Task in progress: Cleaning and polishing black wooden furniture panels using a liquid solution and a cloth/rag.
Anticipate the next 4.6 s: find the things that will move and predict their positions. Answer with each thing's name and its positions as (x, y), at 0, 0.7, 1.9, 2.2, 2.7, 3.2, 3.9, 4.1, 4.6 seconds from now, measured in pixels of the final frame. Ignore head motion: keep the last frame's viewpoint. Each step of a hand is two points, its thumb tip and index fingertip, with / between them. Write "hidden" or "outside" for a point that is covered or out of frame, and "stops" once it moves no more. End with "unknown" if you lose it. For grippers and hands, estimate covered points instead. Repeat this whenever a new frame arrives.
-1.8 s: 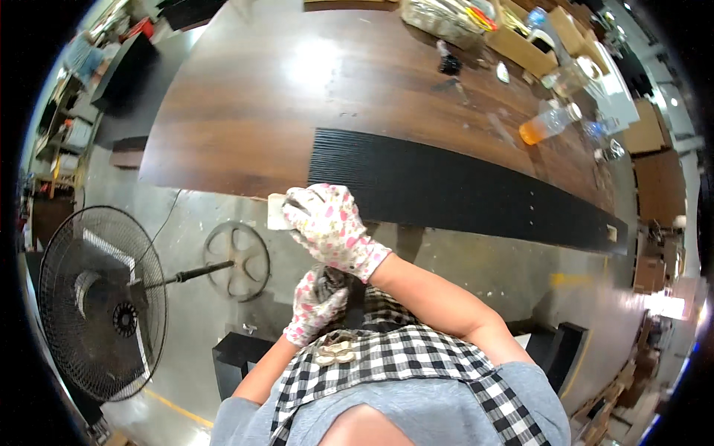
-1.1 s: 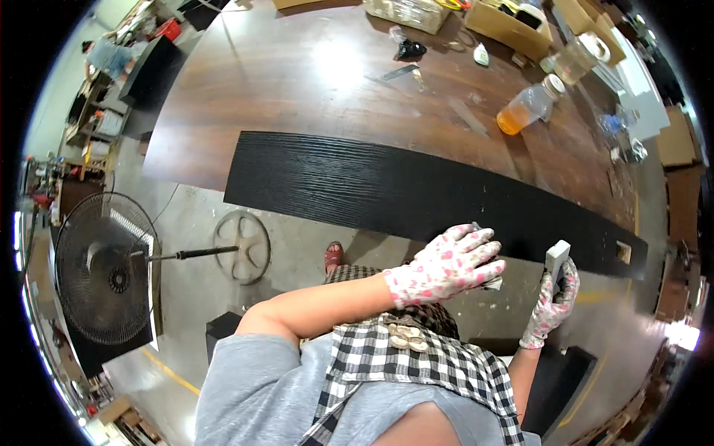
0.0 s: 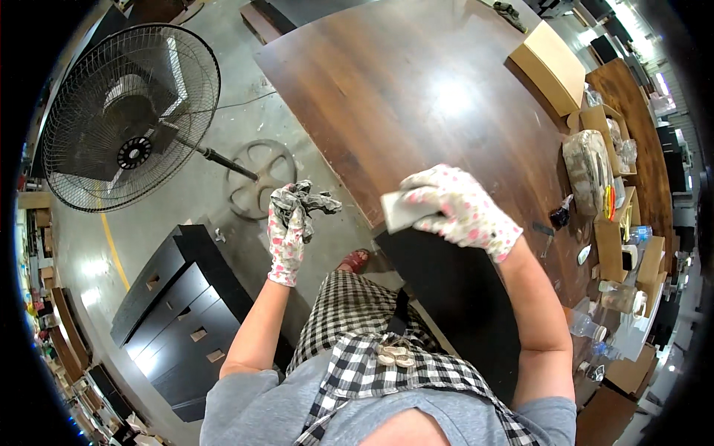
grey-white sanding sponge block: (404, 210) (435, 177) (524, 332) (517, 310) (548, 383) (548, 399) (547, 404) (552, 422) (550, 421)
stained grey rag: (301, 205) (332, 181) (449, 259) (491, 308) (520, 356) (520, 368) (531, 400) stops
left hand: (300, 207)/(291, 186) (326, 192)/(319, 163) (440, 271)/(462, 251) (477, 314)/(503, 304) (513, 358)/(532, 351) (513, 368)/(531, 364) (524, 401)/(542, 395) (527, 401)/(544, 396) (531, 400)/(545, 395)
right hand: (417, 228)/(405, 205) (446, 201)/(450, 175) (517, 342)/(527, 333) (511, 326)/(523, 318) (543, 388)/(548, 387) (543, 401)/(547, 400) (545, 409)/(547, 405) (552, 420)/(551, 420) (546, 421)/(551, 419)

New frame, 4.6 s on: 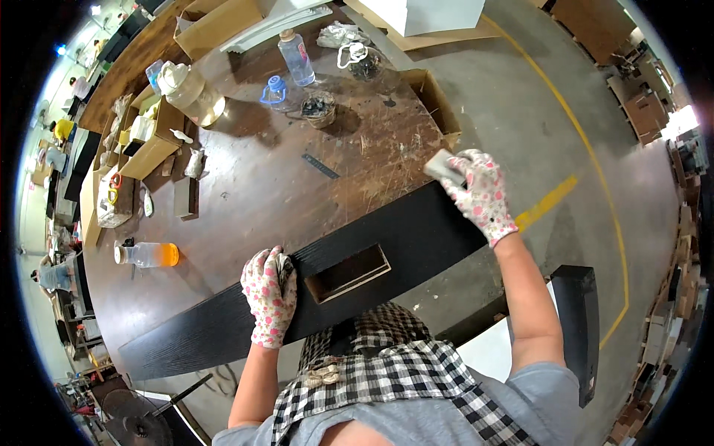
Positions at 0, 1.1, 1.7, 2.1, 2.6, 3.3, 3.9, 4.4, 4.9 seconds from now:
grey-white sanding sponge block: (443, 168) (416, 187) (494, 144) (506, 167) (501, 166) (521, 164) (366, 257) (328, 339) (321, 332)
stained grey rag: (284, 269) (284, 270) (278, 266) (441, 212) (427, 192) (231, 277) (134, 312) (203, 303) (203, 308)
long black wooden panel with rectangular cutout: (279, 299) (279, 299) (279, 299) (279, 299) (279, 299) (279, 299) (279, 299) (279, 299) (280, 278)
left hand: (288, 273)/(278, 248) (288, 274)/(278, 249) (284, 269)/(276, 247) (437, 221)/(446, 185) (425, 205)/(433, 171) (240, 284)/(231, 265) (139, 311)/(132, 304) (207, 309)/(200, 295) (207, 312)/(199, 298)
right hand: (434, 185)/(441, 166) (419, 207)/(426, 187) (495, 147)/(500, 141) (507, 178)/(509, 172) (502, 183)/(514, 177) (525, 175)/(533, 167) (383, 275)/(378, 247) (336, 343)/(336, 323) (328, 334)/(325, 312)

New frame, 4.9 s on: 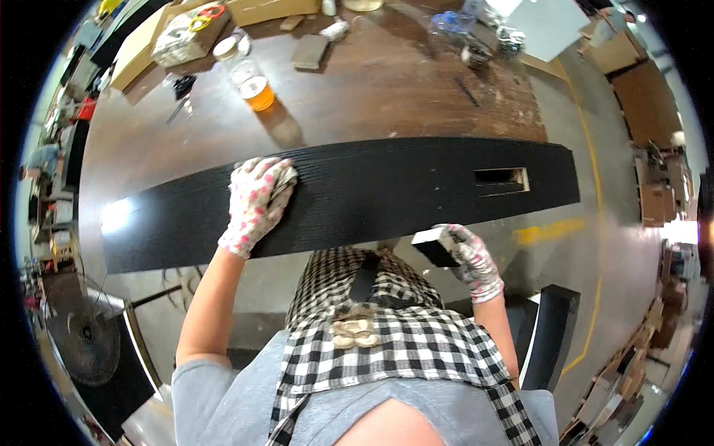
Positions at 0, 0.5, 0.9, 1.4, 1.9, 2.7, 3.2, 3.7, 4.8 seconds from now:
grey-white sanding sponge block: (434, 246) (414, 259) (459, 263) (472, 203) (445, 112) (449, 117) (306, 106) (220, 130) (113, 190)
stained grey rag: (284, 178) (290, 223) (277, 182) (315, 140) (326, 143) (143, 191) (150, 182) (113, 183) (138, 208)
long black wooden panel with rectangular cutout: (340, 195) (354, 201) (357, 167) (349, 171) (307, 184) stops
left hand: (285, 187)/(289, 163) (295, 263)/(312, 217) (265, 204)/(291, 177) (317, 148)/(320, 130) (368, 172)/(370, 141) (182, 190)/(178, 178) (162, 183)/(156, 168) (123, 189)/(121, 179) (142, 221)/(141, 210)
right hand: (454, 246)/(440, 227) (435, 264)/(422, 238) (493, 276)/(457, 229) (493, 212)/(484, 186) (455, 122)/(457, 108) (461, 125)/(461, 112) (314, 115)/(321, 101) (224, 139)/(229, 123) (119, 187)/(114, 177)

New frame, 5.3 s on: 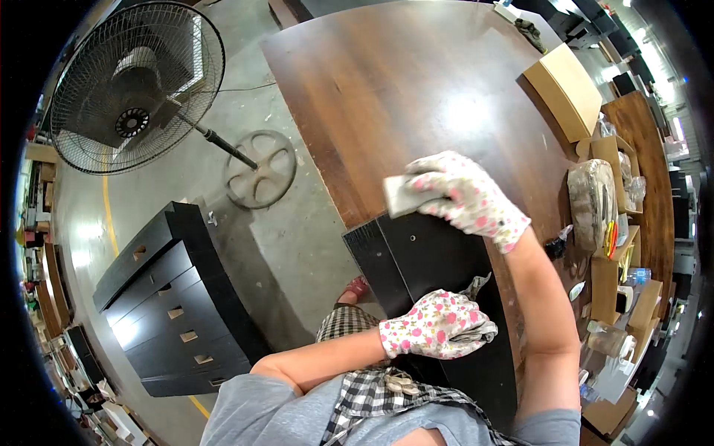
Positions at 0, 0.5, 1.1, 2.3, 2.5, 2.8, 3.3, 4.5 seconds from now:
grey-white sanding sponge block: (405, 194) (401, 194) (452, 163) (517, 388) (533, 412) (520, 405) (521, 399) (508, 394)
stained grey rag: (474, 307) (473, 308) (466, 304) (455, 288) (488, 325) (487, 276) (473, 188) (515, 370)
left hand: (473, 345)/(486, 326) (472, 345)/(486, 325) (462, 339)/(472, 327) (452, 301)/(461, 291) (479, 340)/(499, 333) (472, 299)/(493, 290) (468, 197)/(477, 190) (516, 374)/(521, 362)
right hand: (420, 214)/(407, 189) (424, 209)/(414, 188) (460, 187)/(465, 165) (510, 398)/(520, 390) (524, 418)/(532, 414) (511, 412)/(519, 409) (513, 407)/(522, 405) (500, 406)/(513, 394)

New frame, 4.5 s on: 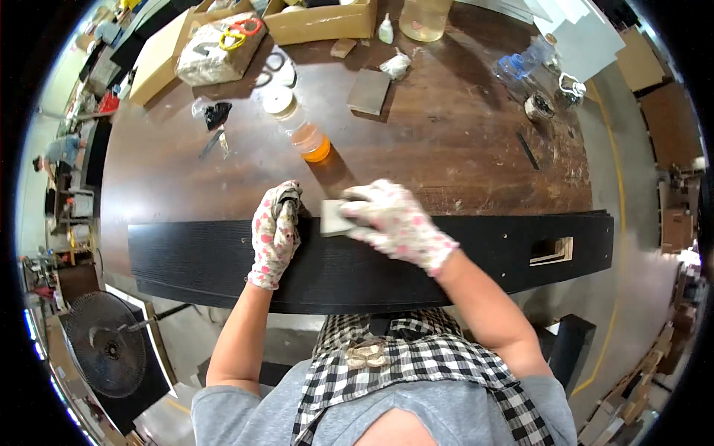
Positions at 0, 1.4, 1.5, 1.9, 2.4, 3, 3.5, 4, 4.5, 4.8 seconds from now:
grey-white sanding sponge block: (339, 216) (515, 209) (476, 216) (558, 208) (583, 208) (605, 211) (601, 250) (601, 236) (596, 268) (598, 267)
stained grey rag: (289, 201) (359, 219) (404, 220) (482, 221) (514, 218) (523, 216) (514, 215) (516, 214) (519, 212) (524, 209)
left hand: (289, 204)/(296, 186) (363, 231)/(363, 211) (402, 230)/(406, 211) (484, 227)/(487, 211) (514, 225)/(519, 211) (524, 221)/(525, 210) (516, 215)/(517, 205) (519, 217)/(520, 206) (520, 214)/(522, 206) (525, 210)/(528, 202)
right hand: (362, 233)/(356, 206) (520, 228)/(522, 209) (492, 233)/(491, 212) (565, 224)/(564, 207) (589, 222)/(589, 207) (605, 224)/(606, 212) (599, 260)/(603, 247) (599, 246)/(602, 235) (594, 279)/(599, 267) (594, 283)/(600, 274)

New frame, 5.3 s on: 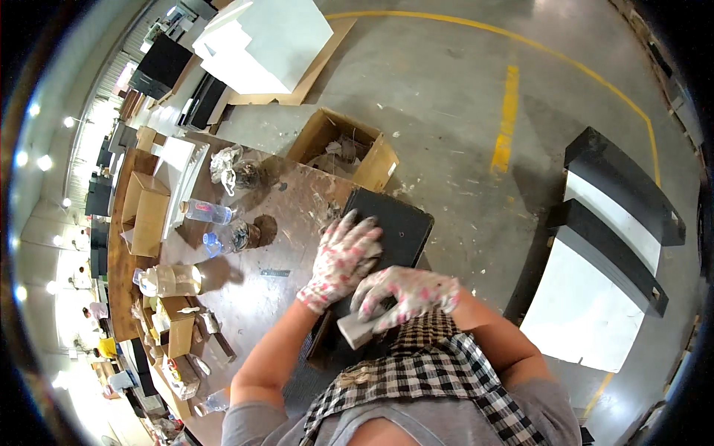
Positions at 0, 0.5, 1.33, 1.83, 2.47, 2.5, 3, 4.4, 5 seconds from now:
grey-white sanding sponge block: (358, 329) (354, 326) (346, 315) (346, 314) (346, 314) (345, 313) (345, 311) (426, 204) (369, 309)
stained grey rag: (364, 245) (411, 195) (331, 200) (354, 214) (354, 219) (354, 217) (359, 191) (337, 346) (292, 404)
left hand: (367, 259)/(373, 234) (427, 243)/(446, 218) (337, 198)/(339, 179) (357, 228)/(360, 207) (359, 228)/(364, 213) (359, 225)/(365, 209) (365, 200)/(369, 185) (339, 359)/(342, 343) (290, 409)/(293, 398)
right hand: (381, 331)/(368, 316) (375, 331)/(362, 316) (368, 324)/(357, 308) (366, 323)/(355, 308) (366, 322)/(356, 306) (365, 322)/(355, 306) (363, 321)/(355, 304) (427, 230)/(437, 203) (379, 333)/(382, 311)

